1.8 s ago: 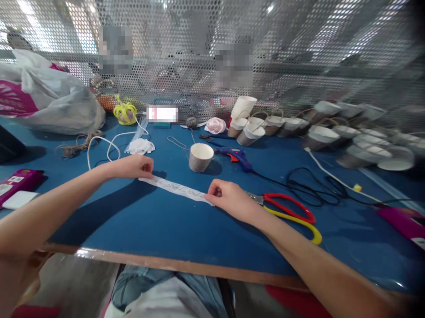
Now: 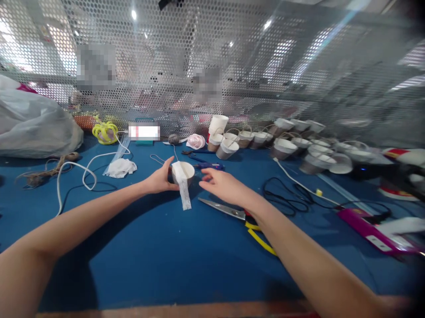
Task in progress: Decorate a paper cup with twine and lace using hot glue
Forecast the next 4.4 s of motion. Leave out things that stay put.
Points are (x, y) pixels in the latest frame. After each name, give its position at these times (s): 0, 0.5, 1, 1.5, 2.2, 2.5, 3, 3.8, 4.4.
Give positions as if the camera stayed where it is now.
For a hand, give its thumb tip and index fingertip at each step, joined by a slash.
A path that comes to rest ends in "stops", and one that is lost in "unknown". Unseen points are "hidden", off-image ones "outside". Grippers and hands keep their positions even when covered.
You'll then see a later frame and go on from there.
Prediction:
twine-wrapped paper cup: (184, 175) (162, 174) stops
white lace strip: (183, 185) (162, 181) (163, 179) (162, 180) (163, 186) stops
red and yellow scissors: (249, 221) (249, 221) (249, 221) (249, 221) (249, 221) (249, 221) (249, 221) (243, 225) (210, 211)
left hand: (182, 188)/(174, 157) (160, 187)/(156, 156) (160, 187)/(155, 159) (163, 197)/(158, 197) (165, 195)/(157, 197) (169, 198)/(158, 200) (171, 205)/(162, 205) (172, 211)/(166, 209) (174, 207)/(171, 204)
right hand: (201, 184)/(198, 177) (169, 180)/(166, 166) (172, 195)/(171, 198) (169, 195)/(169, 196) (166, 197)/(169, 200) (167, 203)/(168, 204) (184, 192)/(183, 188) (240, 231)/(231, 204) (219, 196)/(194, 202)

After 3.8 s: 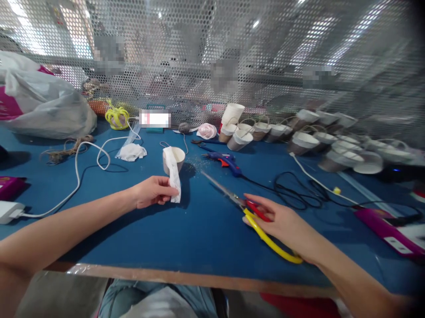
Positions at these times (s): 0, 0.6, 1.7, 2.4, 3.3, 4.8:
white lace strip: (173, 174) (173, 172) (174, 165) (174, 168) (176, 171) (176, 172)
red and yellow scissors: (251, 212) (221, 190) (224, 227) (220, 229) (213, 230) (208, 220)
left hand: (181, 194)/(175, 192) (184, 190)/(180, 188) (179, 166)/(177, 165) (188, 178)/(185, 174) (192, 186)/(188, 180) (193, 192)/(191, 180)
right hand: (247, 218)/(240, 193) (231, 180)/(204, 187) (244, 208)/(204, 226) (239, 210)/(206, 234) (231, 211)/(205, 241) (222, 198)/(198, 224)

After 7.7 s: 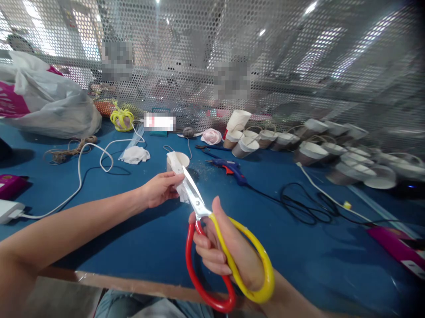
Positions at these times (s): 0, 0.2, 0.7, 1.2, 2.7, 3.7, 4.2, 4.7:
white lace strip: (179, 177) (179, 176) (179, 176) (178, 174) (177, 167) stops
red and yellow scissors: (207, 220) (206, 219) (208, 217) (208, 214) (204, 207) (205, 210) (206, 208) (205, 205)
left hand: (187, 175)/(187, 179) (187, 176)/(186, 180) (187, 174)/(185, 182) (187, 176)/(188, 186) (179, 161)/(174, 177) (181, 164)/(172, 173) stops
right hand: (213, 198)/(193, 220) (217, 195)/(194, 220) (218, 194)/(194, 216) (215, 193)/(195, 214) (210, 187)/(192, 206) (214, 190)/(191, 210) (210, 187)/(193, 208) (210, 185)/(192, 207)

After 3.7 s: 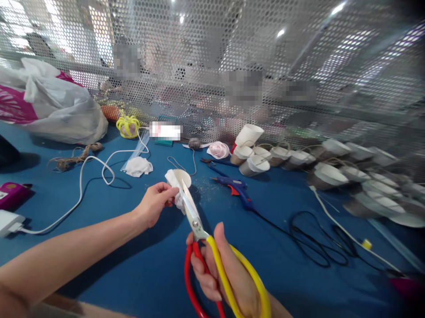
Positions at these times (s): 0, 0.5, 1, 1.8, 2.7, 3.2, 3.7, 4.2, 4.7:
white lace strip: (178, 192) (177, 190) (176, 192) (177, 193) (176, 193) (175, 193) (175, 194) (174, 193) (169, 185)
red and yellow scissors: (203, 242) (204, 240) (204, 236) (203, 227) (201, 219) (201, 220) (201, 222) (201, 226) (204, 243)
left hand: (182, 188)/(172, 194) (182, 189)/(175, 193) (183, 190)/(174, 194) (183, 194)/(174, 195) (184, 197)/(175, 199) (180, 192)/(170, 195) (175, 170)/(175, 167) (170, 165)/(164, 166) (173, 173)/(175, 161)
right hand: (215, 219)/(189, 241) (211, 215)/(191, 239) (211, 213)/(191, 237) (208, 203)/(189, 228) (205, 197)/(187, 221) (202, 200)/(188, 222) (200, 202)/(189, 224) (205, 208)/(189, 228) (232, 247)/(192, 242)

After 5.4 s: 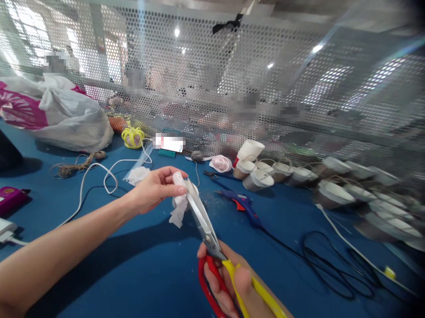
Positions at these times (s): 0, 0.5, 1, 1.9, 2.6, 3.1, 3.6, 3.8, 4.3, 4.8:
twine-wrapped paper cup: (188, 195) (188, 195) (188, 195) (188, 195) (188, 195) (188, 195) (188, 195) (188, 195) (188, 195) (179, 202)
white lace strip: (180, 200) (181, 202) (182, 206) (184, 215) (175, 200) (173, 213) (191, 214) (212, 229) (190, 273) (190, 273)
narrow white lace scrap: hidden hidden hidden hidden hidden hidden (162, 201) (148, 180) hidden hidden
red and yellow scissors: (218, 259) (219, 261) (219, 259) (220, 258) (261, 262) (265, 275) stops
left hand: (189, 190)/(185, 177) (191, 196)/(186, 177) (193, 203)/(189, 183) (195, 212)/(192, 191) (186, 184)/(180, 176) (187, 196)/(179, 190) (163, 175)/(159, 172) (140, 152)/(139, 152) (180, 210)/(177, 172) (188, 202)/(186, 193)
right hand: (248, 269)/(200, 257) (251, 266)/(201, 260) (238, 248)/(200, 258) (227, 237)/(202, 254) (242, 250)/(240, 234) (182, 201)/(185, 207) (213, 193)/(214, 202) (219, 211)/(221, 220) (205, 221)/(201, 220) (243, 208)/(244, 204)

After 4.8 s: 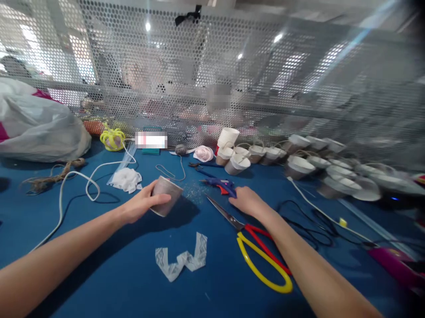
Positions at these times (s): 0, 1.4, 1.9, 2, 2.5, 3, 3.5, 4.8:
blue hot glue gun: (226, 187) (224, 200) (224, 202) (224, 200) (221, 198) (220, 197) (220, 197) (225, 193)
right hand: (226, 191)/(227, 187) (211, 211)/(230, 232) (210, 213)/(231, 233) (211, 211)/(229, 231) (210, 210)/(224, 231) (210, 208)/(219, 225) (210, 208)/(218, 225) (213, 203)/(224, 222)

